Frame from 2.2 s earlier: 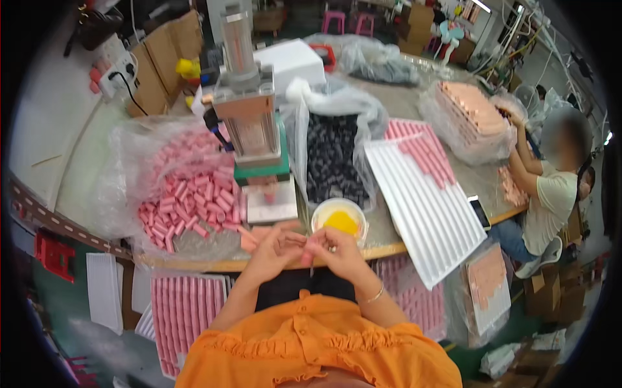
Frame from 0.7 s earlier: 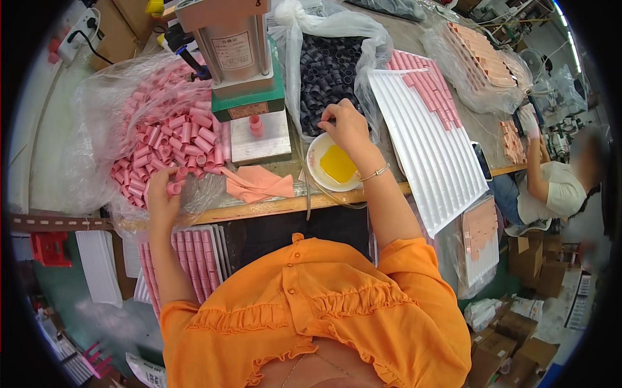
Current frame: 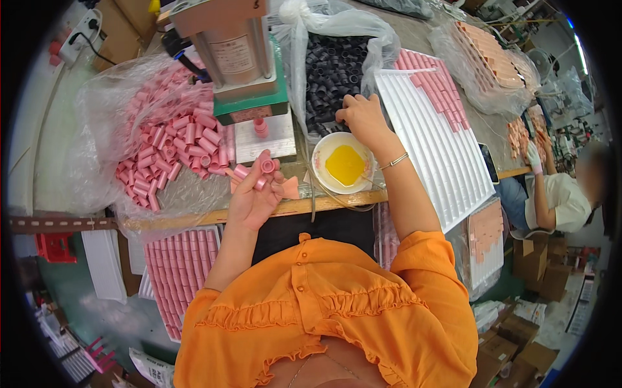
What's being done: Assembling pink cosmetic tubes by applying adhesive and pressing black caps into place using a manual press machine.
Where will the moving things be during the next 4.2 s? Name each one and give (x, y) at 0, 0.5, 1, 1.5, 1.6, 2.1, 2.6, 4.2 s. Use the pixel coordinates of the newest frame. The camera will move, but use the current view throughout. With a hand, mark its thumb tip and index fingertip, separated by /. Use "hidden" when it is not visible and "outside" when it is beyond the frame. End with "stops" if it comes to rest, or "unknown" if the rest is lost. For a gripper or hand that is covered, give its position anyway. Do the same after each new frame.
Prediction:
pink cosmetic tube: (249, 177) (257, 183) (279, 177) (292, 166) (293, 163) (270, 167) (239, 160) (195, 180)
pink cosmetic tube: (266, 164) (278, 172) (308, 170) (316, 162) (318, 160) (298, 156) (291, 148) (193, 166)
black plastic cap: hidden (359, 133) (339, 163) (329, 157) (331, 158) (316, 155) hidden hidden
pink tube base: hidden hidden hidden (458, 125) (456, 123) (369, 147) (289, 139) hidden
left hand: (255, 163)/(268, 153) (262, 171)/(274, 166) (297, 170)/(307, 168) (313, 162)/(312, 159) (314, 160)/(313, 156) (295, 160)/(286, 150) (258, 158)/(246, 138) (206, 169)/(192, 159)
right hand: (350, 120)/(344, 120) (359, 136)/(363, 134) (346, 170)/(351, 166) (411, 124)/(417, 118) (447, 122)/(460, 120) (360, 152)/(367, 145) (288, 156)/(289, 145) (369, 136)/(370, 135)

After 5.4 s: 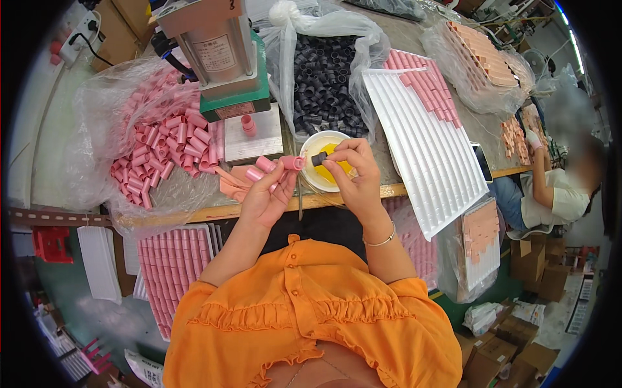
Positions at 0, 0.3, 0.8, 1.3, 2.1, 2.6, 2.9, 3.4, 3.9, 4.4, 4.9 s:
pink cosmetic tube: (257, 176) (265, 172) (245, 168) (246, 172) (243, 140) (178, 184) (202, 201) (184, 270) (196, 326) (218, 320) (179, 324)
pink cosmetic tube: (266, 165) (275, 160) (254, 155) (256, 157) (244, 128) (185, 171) (211, 188) (186, 255) (190, 313) (217, 309) (177, 318)
pink cosmetic tube: (291, 163) (299, 157) (278, 153) (286, 155) (263, 126) (205, 166) (232, 190) (202, 256) (193, 306) (214, 303) hidden
black plastic cap: (319, 158) (317, 156) (293, 157) (306, 158) hidden hidden hidden hidden hidden hidden hidden
pink tube base: hidden hidden (443, 116) (326, 161) hidden hidden hidden hidden hidden hidden hidden
left hand: (280, 163)/(284, 160) (291, 162)/(288, 155) (267, 156)/(265, 149) (276, 157)/(265, 152) (249, 138)/(239, 119) (206, 179)/(194, 166) (230, 207)/(216, 186) (208, 270)/(186, 254) (204, 314)/(188, 311) (223, 308)/(211, 307) (180, 321)/(174, 323)
right hand: (324, 166)/(329, 161) (319, 167)/(326, 161) (439, 117)/(450, 117) (335, 161)/(345, 153) (263, 140)/(269, 124) (262, 138)/(269, 113) (243, 200)/(238, 177) (209, 251)/(202, 239) (191, 304)/(191, 298) (213, 301)/(214, 293) (230, 289)/(223, 276)

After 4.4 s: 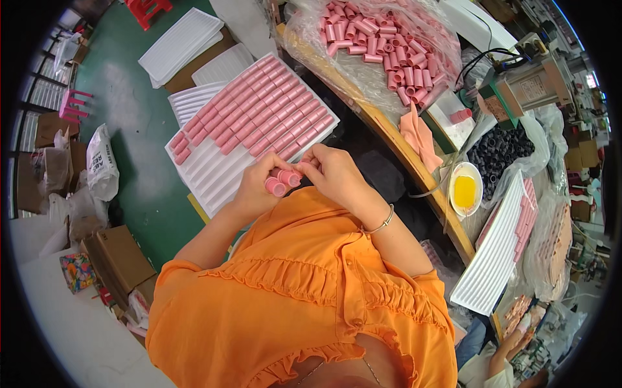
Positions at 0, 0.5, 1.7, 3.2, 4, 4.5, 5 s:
pink cosmetic tube: (276, 186) (200, 151) hidden hidden hidden hidden hidden
pink cosmetic tube: (289, 178) (205, 145) hidden hidden hidden hidden hidden
pink cosmetic tube: hidden hidden hidden (453, 155) (455, 154) (453, 138) (456, 155)
black plastic cap: hidden hidden (487, 178) (465, 188) (460, 159) (460, 149) hidden
pink tube base: hidden hidden hidden hidden hidden (517, 211) (459, 154)
left hand: (296, 183)/(286, 172) (204, 149)/(197, 144) (374, 64)/(387, 43) (449, 143)/(455, 149) (453, 144)/(457, 150) (453, 135)/(451, 134) (448, 139)/(456, 117)
right hand: (301, 169)/(308, 165) (343, 179)/(347, 165) (489, 176)/(490, 177) (463, 193)/(466, 193) (514, 207)/(519, 211) (515, 210)/(517, 217) (450, 157)/(457, 152)

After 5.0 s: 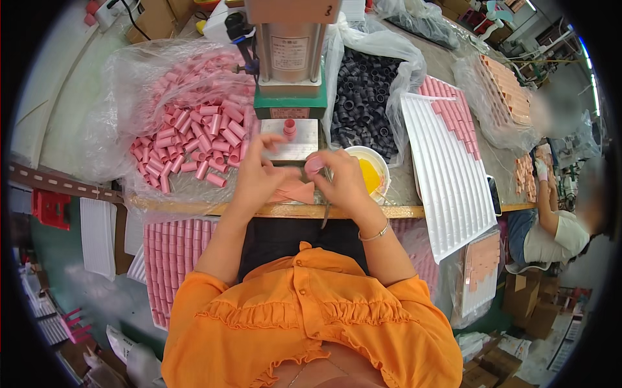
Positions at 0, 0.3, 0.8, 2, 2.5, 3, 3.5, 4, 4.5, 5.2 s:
pink cosmetic tube: (313, 167) (290, 129) (310, 193) (224, 184) (293, 193) (292, 177) (280, 168) (271, 179) (265, 130) (300, 184)
pink cosmetic tube: hidden hidden hidden (241, 176) (314, 183) (310, 168) (301, 159) (292, 175) (291, 131) (310, 176)
black plastic cap: hidden hidden hidden (356, 163) (340, 179) (317, 161) (316, 156) hidden hidden hidden
pink tube base: hidden hidden hidden hidden hidden hidden (436, 106) (312, 178) hidden hidden
left hand: (292, 165)/(279, 141) (267, 134)/(260, 120) (310, 206)/(304, 172) (240, 182)/(243, 167) (317, 193)/(319, 173) (311, 178)/(311, 159) (303, 169)/(300, 153) (289, 182)/(290, 168) (277, 133)/(267, 127) (314, 189)/(301, 179)
right hand: (310, 175)/(311, 164) (287, 141)/(293, 127) (309, 192)/(308, 183) (359, 167)/(362, 164) (343, 189)/(349, 182) (414, 119)/(426, 111) (430, 108)/(438, 108) (319, 184)/(314, 168) (289, 141)/(294, 131) (312, 178)/(319, 172)

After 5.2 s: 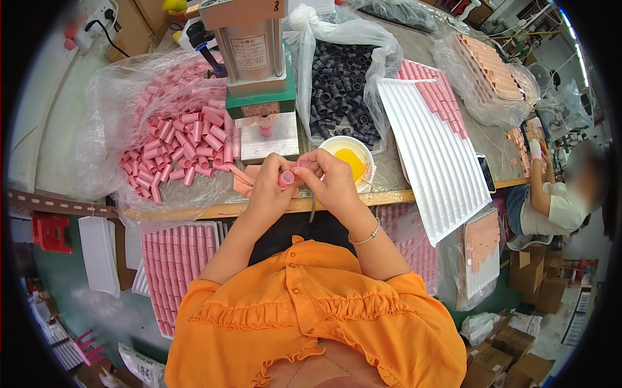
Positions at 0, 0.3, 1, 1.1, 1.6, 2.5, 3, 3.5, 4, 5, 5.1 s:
pink cosmetic tube: (286, 178) (199, 168) (180, 191) (199, 187) (249, 175) (255, 171) (245, 177) (251, 182) (239, 137) (223, 253) (191, 298)
pink cosmetic tube: (294, 170) (200, 158) (178, 179) (197, 175) (253, 163) (256, 158) (249, 163) (261, 171) (239, 125) (224, 243) (189, 291)
pink cosmetic tube: hidden hidden (205, 180) (219, 173) (273, 160) (273, 151) (273, 156) (282, 186) (252, 127) (231, 237) (197, 293)
black plastic cap: hidden (340, 120) (340, 148) (341, 160) (308, 171) (289, 159) (289, 160) hidden hidden hidden hidden
pink tube base: hidden hidden hidden hidden hidden (431, 109) (301, 162) (282, 204) hidden hidden hidden
left hand: (300, 183)/(286, 174) (207, 165)/(199, 156) (198, 185)/(187, 173) (217, 181)/(204, 170) (270, 165)/(264, 161) (270, 153)/(267, 148) (269, 161)/(252, 157) (279, 188)/(266, 170) (259, 135)/(242, 122) (239, 251)/(225, 239) (199, 292)/(190, 285)
right hand: (296, 171)/(303, 165) (337, 117)/(346, 120) (345, 150)/(347, 151) (344, 162)/(346, 165) (316, 175)/(321, 172) (431, 112)/(441, 113) (307, 170)/(309, 157) (286, 212)/(273, 199) (270, 140)/(275, 125) (270, 224)/(265, 205) (274, 221)/(267, 204)

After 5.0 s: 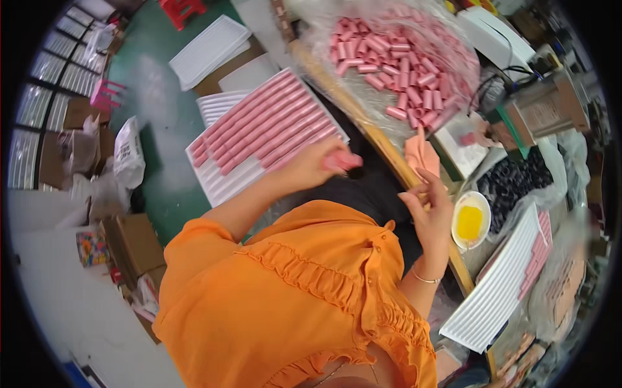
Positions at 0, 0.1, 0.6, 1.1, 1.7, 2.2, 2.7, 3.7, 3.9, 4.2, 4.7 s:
pink cosmetic tube: (333, 163) (253, 160) (243, 175) hidden hidden hidden hidden hidden hidden hidden hidden
pink cosmetic tube: (343, 158) (258, 154) (242, 166) hidden hidden hidden hidden hidden hidden hidden hidden
pink cosmetic tube: (354, 161) (262, 162) (251, 181) hidden hidden hidden hidden hidden hidden hidden hidden
pink cosmetic tube: hidden hidden hidden hidden (386, 113) (418, 142) (454, 185) (452, 160) (444, 161) (455, 170) (430, 117)
black plastic cap: hidden hidden hidden hidden (492, 201) (467, 207) (466, 193) (460, 173) (452, 171) hidden hidden
pink tube base: hidden hidden hidden hidden hidden hidden hidden (489, 195) (457, 180) (457, 167) hidden
left hand: (347, 177)/(348, 157) (265, 163)/(265, 151) (246, 176)/(238, 161) (237, 168)/(226, 156) (379, 118)/(388, 104) (413, 151)/(424, 137) (448, 193)/(462, 184) (446, 165)/(457, 158) (438, 165)/(448, 157) (446, 156)/(454, 133) (424, 124)/(436, 112)
right hand: (402, 189)/(413, 174) (409, 190)/(418, 176) (432, 198)/(435, 190) (505, 207)/(504, 206) (492, 201)/(493, 202) (467, 213)/(470, 212) (465, 201)/(472, 203) (490, 202)/(497, 200) (455, 187)/(468, 173) (451, 174)/(457, 170) (446, 142)/(464, 138)

